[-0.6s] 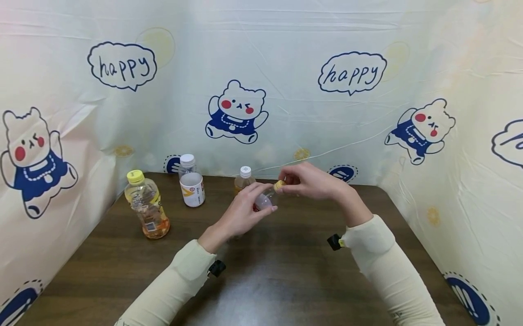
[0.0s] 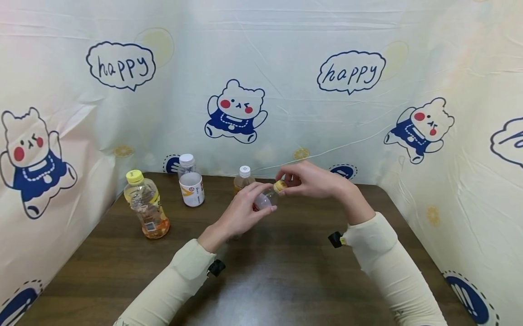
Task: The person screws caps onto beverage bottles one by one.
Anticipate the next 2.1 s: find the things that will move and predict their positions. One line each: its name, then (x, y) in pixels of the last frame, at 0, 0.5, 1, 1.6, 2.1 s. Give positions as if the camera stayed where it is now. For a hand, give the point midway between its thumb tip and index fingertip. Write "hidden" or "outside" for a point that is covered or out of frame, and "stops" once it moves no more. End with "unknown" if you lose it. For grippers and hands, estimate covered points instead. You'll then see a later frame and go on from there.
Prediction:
small clear plastic bottle: (262, 199) (263, 198) (262, 199) (257, 198) (246, 192)
orange-yellow bottle cap: (279, 187) (279, 186) (279, 185) (273, 183) (258, 175)
left hand: (268, 197) (269, 196) (268, 196) (264, 195) (250, 187)

